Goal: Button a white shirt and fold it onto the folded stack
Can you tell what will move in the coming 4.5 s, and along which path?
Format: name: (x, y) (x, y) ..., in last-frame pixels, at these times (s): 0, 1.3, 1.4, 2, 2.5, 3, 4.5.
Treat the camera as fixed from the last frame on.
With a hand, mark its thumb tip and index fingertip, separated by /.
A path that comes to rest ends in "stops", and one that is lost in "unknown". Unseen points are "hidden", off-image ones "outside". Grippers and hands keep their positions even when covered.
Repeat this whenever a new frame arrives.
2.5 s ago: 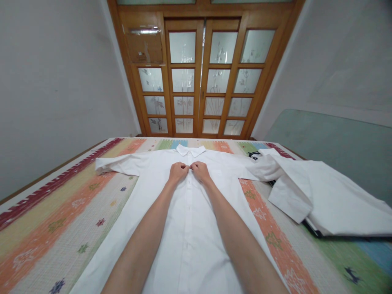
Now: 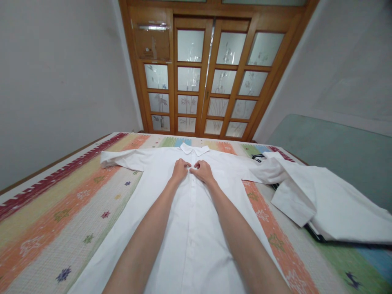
left hand: (185, 169)/(191, 166) (191, 167)/(193, 167) (191, 167)/(193, 168) (191, 166)/(191, 168) (190, 166)/(190, 168) (190, 166)/(190, 168) (193, 171)/(193, 172)

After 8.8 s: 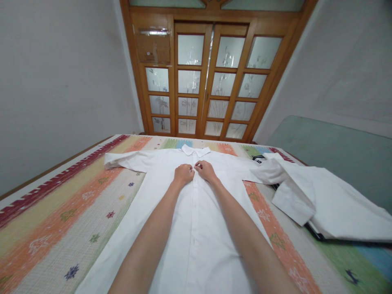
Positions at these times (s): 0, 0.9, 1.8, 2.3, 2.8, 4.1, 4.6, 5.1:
white collared button-up shirt: (195, 207) (194, 205) (195, 209) (195, 213) (195, 221) (196, 222) (198, 225) (198, 226)
left hand: (192, 171)/(192, 170) (191, 168)/(190, 167) (168, 183)/(159, 170) (159, 188)/(155, 178) (159, 218)/(161, 199) (130, 222)/(124, 224) (125, 230)/(117, 239) (119, 244)/(110, 240)
right hand: (196, 167)/(194, 167) (196, 172)/(195, 169) (229, 224)/(228, 199) (233, 231)/(234, 206) outside/(194, 257) unknown

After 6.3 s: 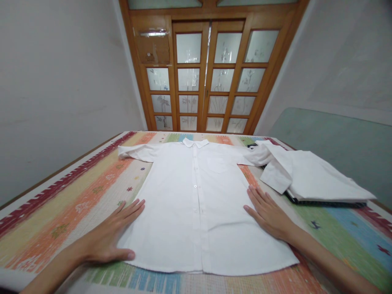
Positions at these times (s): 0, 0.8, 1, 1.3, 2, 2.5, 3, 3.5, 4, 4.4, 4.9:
left hand: (132, 251)/(145, 208) (209, 202)/(199, 189) (208, 206)/(196, 185) (198, 204)/(198, 188) (198, 171)/(192, 163) (192, 170)/(194, 161) (192, 173)/(190, 163) (195, 176)/(196, 175) (196, 179)/(195, 172) (197, 181)/(194, 174) (188, 170)/(192, 169)
right hand: (246, 208)/(245, 191) (246, 214)/(246, 197) (247, 211)/(244, 199) (251, 193)/(248, 187) (243, 207)/(239, 191) (247, 230)/(240, 205) (256, 247)/(239, 219) (227, 170)/(228, 165) (227, 175)/(230, 168) (196, 165)/(201, 167) (194, 166)/(197, 167)

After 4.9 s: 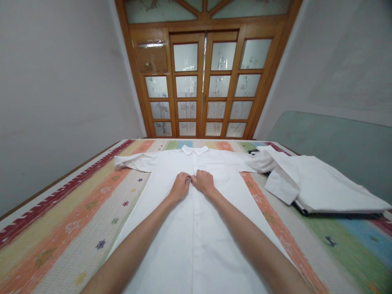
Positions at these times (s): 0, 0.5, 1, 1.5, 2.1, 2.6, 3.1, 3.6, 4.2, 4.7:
left hand: (188, 180)/(192, 179) (192, 178)/(194, 180) (193, 177)/(195, 178) (194, 178)/(194, 178) (194, 178)/(195, 177) (193, 179)/(195, 179) (192, 178)/(194, 178) (196, 177)/(195, 180) stops

